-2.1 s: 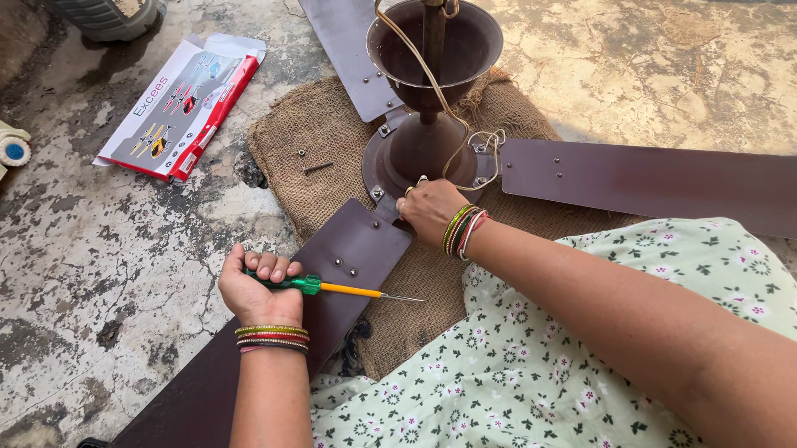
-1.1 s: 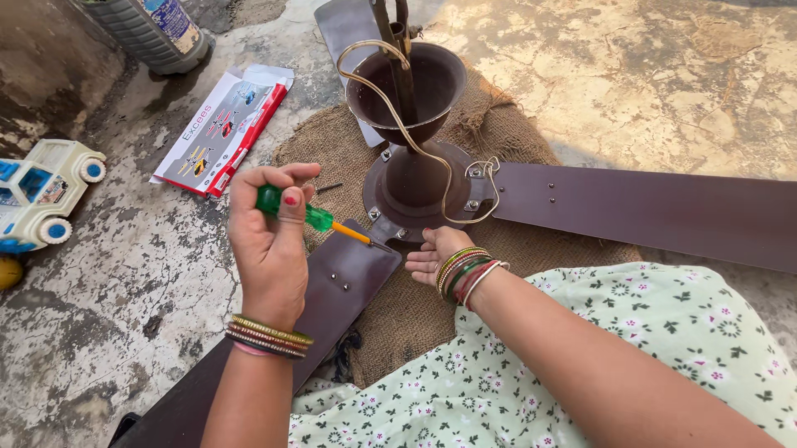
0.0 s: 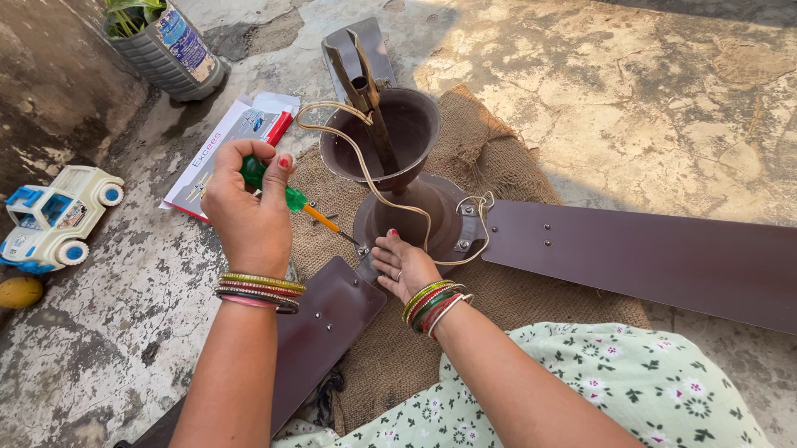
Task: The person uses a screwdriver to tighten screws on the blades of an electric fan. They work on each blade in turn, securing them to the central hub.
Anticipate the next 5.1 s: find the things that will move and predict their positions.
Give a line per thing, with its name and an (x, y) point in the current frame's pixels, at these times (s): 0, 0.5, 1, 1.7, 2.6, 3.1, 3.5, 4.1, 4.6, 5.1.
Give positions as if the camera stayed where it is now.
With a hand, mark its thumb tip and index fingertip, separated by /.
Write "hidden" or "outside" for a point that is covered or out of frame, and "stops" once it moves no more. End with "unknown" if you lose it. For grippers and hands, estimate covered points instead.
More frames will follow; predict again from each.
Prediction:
green-handled screwdriver with yellow shaft: (301, 204) (319, 206) (326, 206) (311, 200) (312, 211) (302, 214) (307, 211) (315, 207) (312, 202) (308, 197)
left hand: (288, 156)/(270, 158) (314, 159)/(295, 156) (310, 177)/(299, 150) (299, 165)/(302, 160) (207, 144)/(258, 185) (272, 128)/(281, 188) (234, 122)/(289, 169) (288, 107)/(290, 176) (225, 147)/(292, 181) (233, 111)/(276, 172)
right hand: (393, 229)/(378, 241) (392, 227)/(377, 240) (395, 229)/(380, 239) (310, 211)/(311, 190) (315, 225)/(301, 202) (312, 228)/(304, 212) (311, 226)/(309, 206) (316, 218)/(316, 205) (315, 219)/(316, 210) (314, 221)/(307, 201)

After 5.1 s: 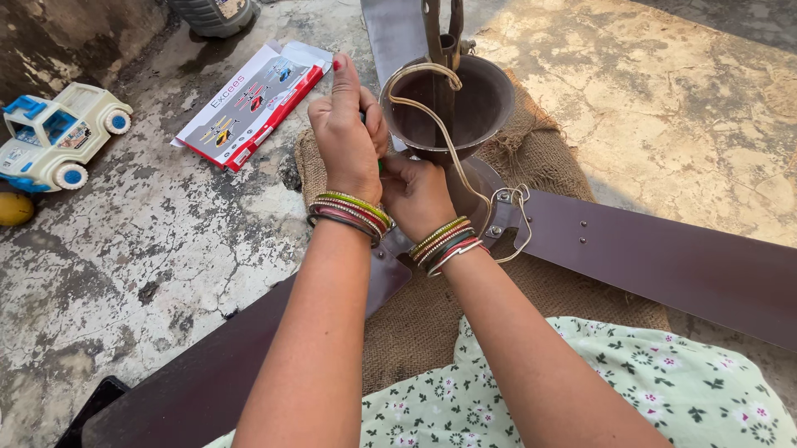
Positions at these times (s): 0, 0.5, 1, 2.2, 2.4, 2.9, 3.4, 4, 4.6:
green-handled screwdriver with yellow shaft: (379, 162) (365, 186) (370, 180) (372, 183) (372, 182) (375, 179) (378, 175) (382, 168) (386, 161)
left hand: (335, 59)/(360, 130) (322, 86)/(345, 149) (372, 76)/(369, 139) (372, 84)/(365, 148) (376, 83)/(363, 147) (326, 82)/(372, 140) (382, 78)/(382, 139) (342, 68)/(372, 132) (362, 71)/(377, 135)
right hand: (373, 188)/(368, 167) (365, 202)/(360, 183) (374, 186)/(367, 178) (371, 191)/(366, 181) (372, 190)/(370, 180) (373, 193)/(379, 181) (381, 187)/(373, 173) (374, 189)/(381, 177) (380, 190)/(374, 170)

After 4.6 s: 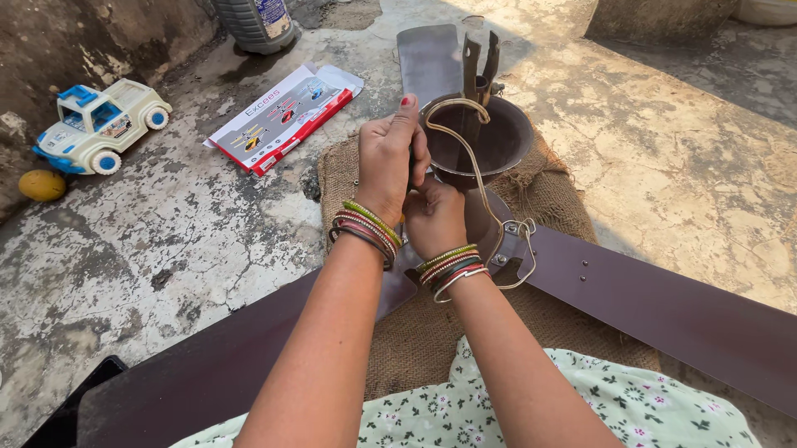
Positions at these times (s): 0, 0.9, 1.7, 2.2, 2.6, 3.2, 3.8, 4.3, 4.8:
green-handled screwdriver with yellow shaft: (412, 177) (399, 164) (404, 162) (383, 187) (397, 182) (410, 175) (412, 158) (382, 183) (390, 181)
left hand: (404, 94)/(409, 152) (414, 111)/(416, 142) (421, 155)/(414, 119) (379, 159)/(384, 131) (398, 159)/(398, 126) (417, 151)/(426, 120) (415, 157)/(404, 126) (396, 156)/(367, 159) (386, 159)/(389, 126)
right hand: (401, 203)/(398, 184) (406, 192)/(400, 174) (414, 193)/(405, 175) (395, 201)/(389, 174) (395, 195)/(399, 168) (409, 184)/(408, 175) (404, 182)/(395, 174) (388, 194)/(385, 181) (393, 193)/(395, 165)

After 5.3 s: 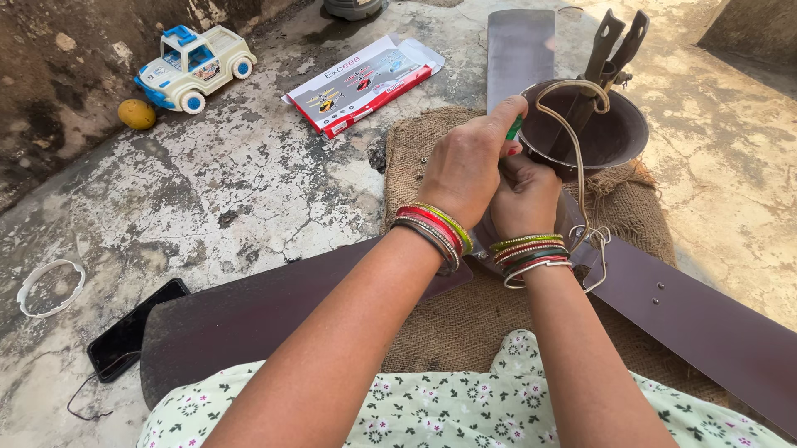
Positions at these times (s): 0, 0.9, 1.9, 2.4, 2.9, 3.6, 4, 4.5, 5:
green-handled screwdriver with yellow shaft: (506, 147) (512, 143) (490, 170) (508, 153) (513, 143) (489, 156) (491, 162) (496, 159) (507, 151)
left hand: (508, 141)/(520, 106) (534, 141)/(522, 105) (509, 138)/(520, 106) (530, 145)/(514, 107) (535, 136)/(511, 105) (521, 135)/(499, 108) (497, 143)/(514, 114) (499, 140)/(520, 109) (519, 141)/(525, 108)
right hand: (487, 167)/(489, 158) (495, 176)/(494, 165) (483, 175)/(490, 153) (490, 171)/(497, 178) (495, 166)/(499, 173) (484, 173)/(481, 161) (480, 165)/(485, 149) (480, 158)/(484, 158) (490, 158)/(490, 154)

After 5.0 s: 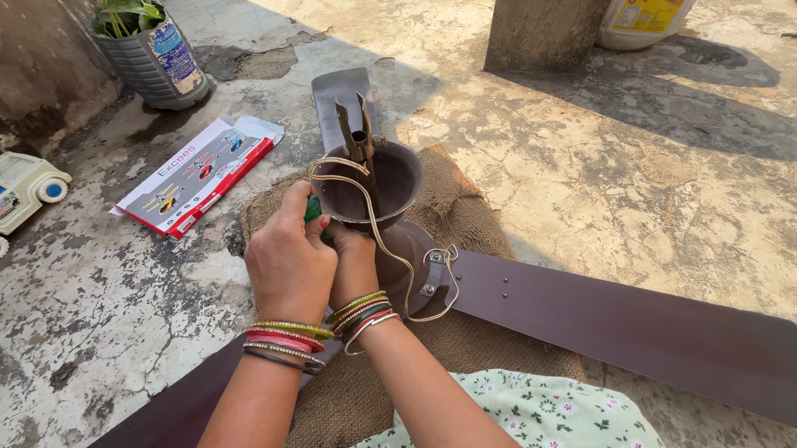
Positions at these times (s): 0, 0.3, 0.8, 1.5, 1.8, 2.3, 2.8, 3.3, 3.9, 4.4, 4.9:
green-handled screwdriver with yellow shaft: (319, 227) (301, 240) (285, 248) (258, 263) (284, 250) (315, 241) (313, 248) (318, 236) (324, 255) (327, 263) (309, 261)
left hand: (321, 219)/(313, 189) (315, 164)/(314, 221) (235, 145)/(278, 204) (203, 159)/(232, 219) (283, 143)/(285, 203) (350, 199)/(313, 207) (286, 222)/(281, 219) (315, 252)/(295, 228) (305, 244)/(298, 228) (316, 223)/(314, 219) (298, 260)/(291, 239)
right hand: (309, 236)/(310, 230) (303, 254)/(304, 242) (308, 255)/(307, 239) (345, 297)/(340, 278) (341, 309)/(338, 283) (315, 247)/(319, 258) (312, 245)/(312, 255) (308, 248)/(313, 236) (306, 254)/(317, 229) (355, 277)/(352, 256) (366, 285)/(359, 282)

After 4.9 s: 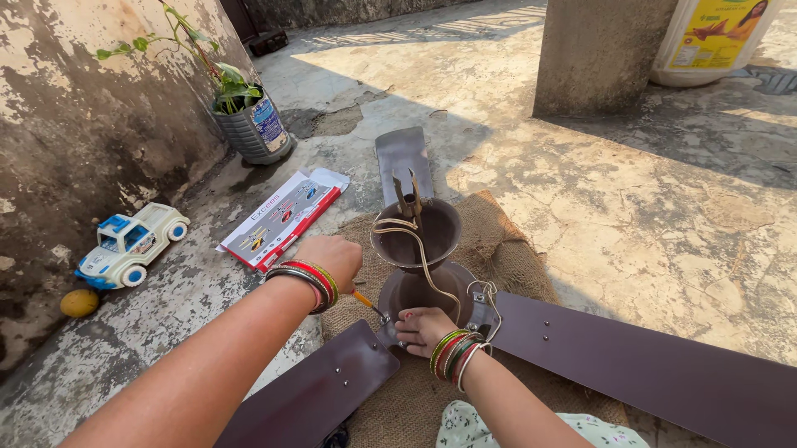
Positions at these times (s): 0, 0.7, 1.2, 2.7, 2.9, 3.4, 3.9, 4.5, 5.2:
green-handled screwdriver with yellow shaft: (356, 294) (366, 293) (368, 281) (369, 277) (365, 276) (359, 276) (363, 283) stops
left hand: (348, 293)/(343, 276) (363, 262)/(361, 249) (368, 274)/(365, 250) (366, 269)/(368, 243) (362, 264)/(347, 255) (356, 267)/(355, 243) (365, 269)/(354, 251) (365, 268)/(337, 258) (362, 272)/(350, 242)
right hand: (406, 317)/(400, 313) (367, 307)/(367, 287) (369, 293)/(367, 288) (358, 284)/(356, 269) (353, 284)/(354, 267) (354, 288)/(350, 265) (359, 296)/(355, 275) (357, 293)/(352, 275) (359, 288)/(352, 271)

